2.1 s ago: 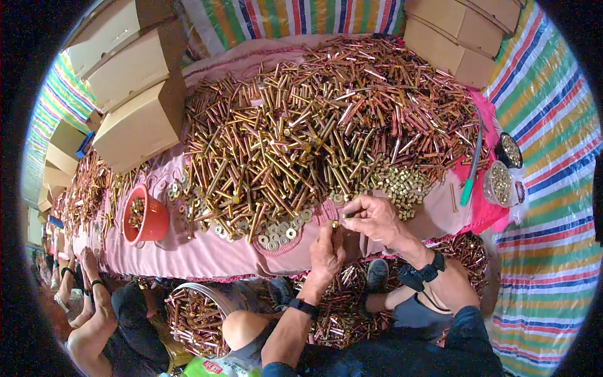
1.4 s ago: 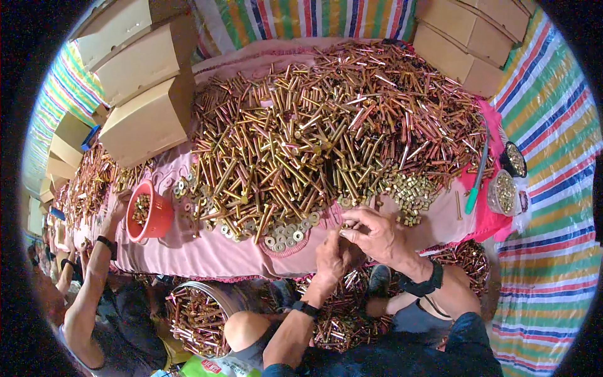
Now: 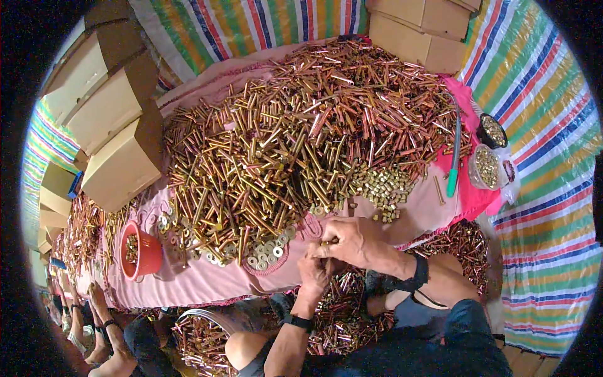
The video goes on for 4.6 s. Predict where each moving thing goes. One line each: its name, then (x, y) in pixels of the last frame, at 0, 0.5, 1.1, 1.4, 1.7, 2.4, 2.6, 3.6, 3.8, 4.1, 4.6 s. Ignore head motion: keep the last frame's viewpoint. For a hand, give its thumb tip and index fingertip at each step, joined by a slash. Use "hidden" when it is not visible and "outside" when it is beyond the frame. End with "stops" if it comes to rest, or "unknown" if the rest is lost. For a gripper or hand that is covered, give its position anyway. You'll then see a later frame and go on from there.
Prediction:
gold expansion bolt: hidden hidden (294, 236) (309, 241) (310, 243) (311, 244) (314, 241) (316, 241) (315, 244) (319, 243) (319, 240)
copper-colored metal sleeve: hidden hidden hidden hidden hidden hidden hidden hidden hidden (362, 155) (348, 183)
left hand: (329, 252)/(325, 244) (316, 246)/(325, 255) (310, 236)/(311, 236) (318, 240)/(314, 237) (318, 242)/(315, 239) (319, 243)/(316, 240) (321, 241)/(319, 239) (324, 242)/(310, 227) (322, 243)/(312, 231) (323, 244)/(322, 238) (322, 242)/(320, 235)
right hand: (318, 246)/(330, 239) (325, 209)/(339, 210) (326, 225)/(330, 220) (326, 221)/(326, 217) (335, 232)/(336, 229) (334, 228)/(330, 221) (335, 224)/(332, 222) (367, 165)/(371, 161) (365, 161)/(371, 160) (361, 157)/(371, 161) (357, 198)/(362, 208)

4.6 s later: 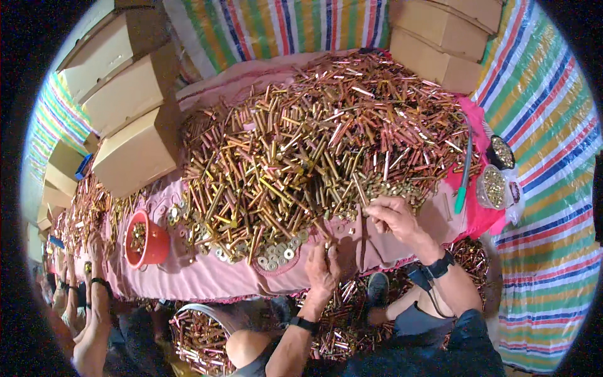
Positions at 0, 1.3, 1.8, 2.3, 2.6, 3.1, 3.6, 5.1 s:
gold expansion bolt: (328, 246) (332, 246) (321, 248) (326, 250) (328, 250) (327, 252) (330, 251) (346, 265)
copper-colored metal sleeve: (361, 192) (333, 241) (321, 254) (326, 257) (328, 258) hidden hidden (349, 266)
small gold hex nut: hidden hidden (357, 219) (350, 231) (327, 244) (327, 248) (330, 247) hidden
left hand: (331, 248)/(330, 241) (333, 257)/(330, 237) (329, 249)/(325, 242) (331, 248)/(330, 244) (330, 258)/(328, 243) (331, 254)/(329, 243) (334, 252)/(332, 248) (353, 267)/(346, 257)
right hand: (369, 207)/(372, 218) (335, 239)/(338, 227) (355, 222)/(358, 216) (347, 237)/(348, 228) (331, 248)/(330, 243) (330, 252)/(328, 245) (328, 255)/(334, 243) (330, 236)/(344, 234)

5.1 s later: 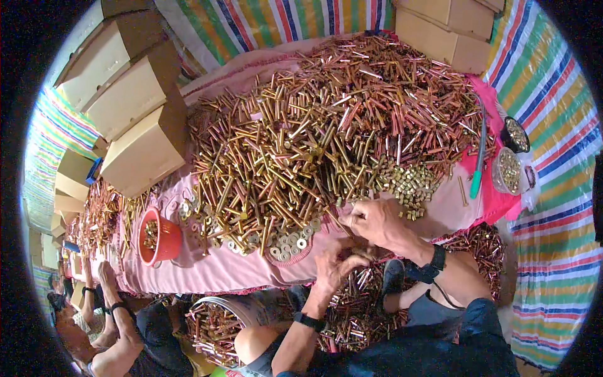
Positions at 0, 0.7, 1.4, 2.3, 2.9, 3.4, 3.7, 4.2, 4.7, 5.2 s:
gold expansion bolt: (338, 222) (333, 247) (328, 241) (329, 238) (332, 239) (326, 244) (327, 242) (330, 243) (331, 240) (336, 241)
copper-colored metal sleeve: hidden hidden hidden hidden hidden hidden hidden (379, 163) (364, 193) (338, 234)
left hand: (367, 255)/(360, 245) (336, 247)/(334, 237) (335, 242)/(331, 240) (336, 242)/(331, 238) (338, 248)/(333, 237) (337, 242)/(318, 224) (333, 243)/(330, 236) (336, 245)/(333, 239) (338, 244)/(334, 234) (341, 245)/(330, 228)
right hand: (343, 223)/(358, 221) (347, 212)/(352, 211) (338, 207)/(352, 207) (353, 215)/(351, 209) (336, 227)/(339, 228) (390, 166)/(392, 160) (400, 156)/(400, 153) (378, 169)/(386, 171) (360, 210)/(363, 211) (338, 241)/(339, 232)

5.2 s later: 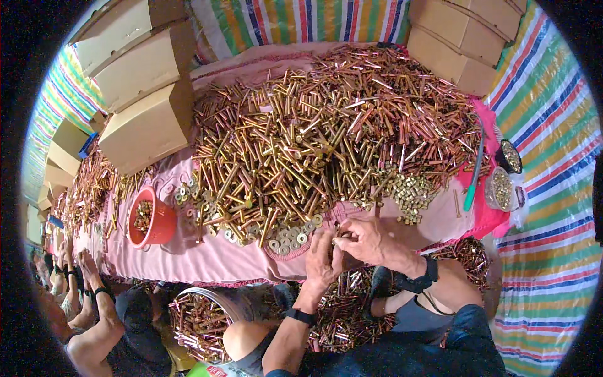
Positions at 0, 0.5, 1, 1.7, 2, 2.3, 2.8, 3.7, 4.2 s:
gold expansion bolt: (334, 240) (324, 242) (321, 245) (329, 242) (329, 240) (330, 239) (327, 241) (335, 241) (338, 249)
copper-colored metal sleeve: (337, 233) (324, 248) (322, 251) hidden hidden hidden hidden hidden hidden
small gold hex nut: hidden hidden (353, 228) (330, 238) (330, 237) (331, 236) (327, 237) (334, 238) (341, 248)
left hand: (338, 245)/(330, 227) (332, 244)/(328, 236) (329, 242)/(326, 240) (333, 250)/(331, 235) (334, 252)/(331, 237) (333, 253)/(331, 235) (332, 251)/(331, 236) (340, 249)/(338, 235) (341, 254)/(339, 247)
right hand: (338, 239)/(339, 231) (344, 240)/(347, 230) (355, 232)/(353, 225) (339, 240)/(336, 231) (334, 243)/(330, 236) (330, 242)/(326, 231) (327, 243)/(334, 236) (328, 248)/(339, 237) (329, 238)/(349, 236)

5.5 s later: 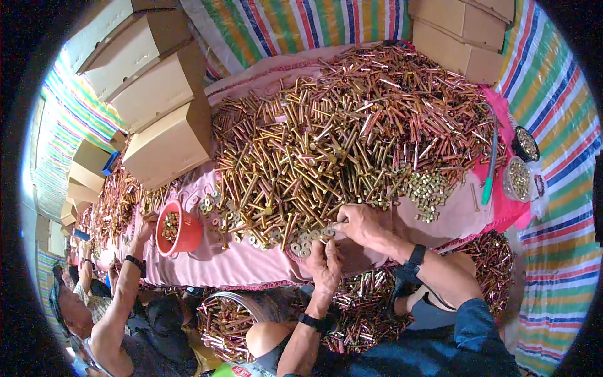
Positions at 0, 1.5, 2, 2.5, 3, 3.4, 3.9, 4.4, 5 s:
gold expansion bolt: (323, 245) (354, 237) (355, 230) (365, 232) (360, 232) (360, 230) (355, 234) (357, 229) (357, 227)
handful of metal sleeves: hidden (366, 172) (365, 176) (367, 185) stops
left hand: (333, 239)/(333, 238) (360, 237)/(357, 230) (360, 234)/(358, 232) (370, 234)/(365, 228) (364, 234)/(362, 230) (363, 234)/(360, 226) (361, 236)/(357, 231) (362, 234)/(358, 230) (362, 230)/(359, 226)
right hand: (338, 223)/(345, 220) (361, 173)/(368, 169) (383, 152)/(389, 137) (377, 125)/(377, 108) (398, 171)/(390, 156) (404, 183)/(396, 175) (401, 150)/(408, 128) (418, 150)/(419, 138) (411, 183)/(418, 178)

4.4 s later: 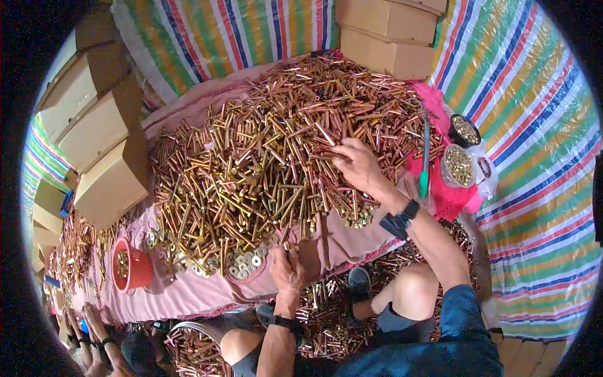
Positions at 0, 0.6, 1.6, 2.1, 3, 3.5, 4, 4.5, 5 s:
copper-colored metal sleeve: hidden (334, 196) (284, 244) (297, 257) (289, 258) (296, 257) hidden hidden hidden
small gold hex nut: hidden hidden hidden hidden (315, 229) (293, 244) (292, 246) (290, 247) (288, 247)
left hand: (294, 251)/(289, 248) (292, 248)/(288, 243) (301, 252)/(294, 244) (303, 254)/(293, 242) (293, 251)/(287, 243) (300, 255)/(291, 242) (302, 256)/(293, 242) (301, 260)/(295, 244) (301, 261)/(295, 251)
right hand: (335, 160)/(336, 148) (335, 193)/(342, 187) (291, 244)/(285, 220) (294, 256)/(280, 240) (313, 233)/(315, 228) (294, 244)/(290, 239) (295, 247)/(290, 242) (292, 253)/(292, 244) (290, 255)/(287, 240)

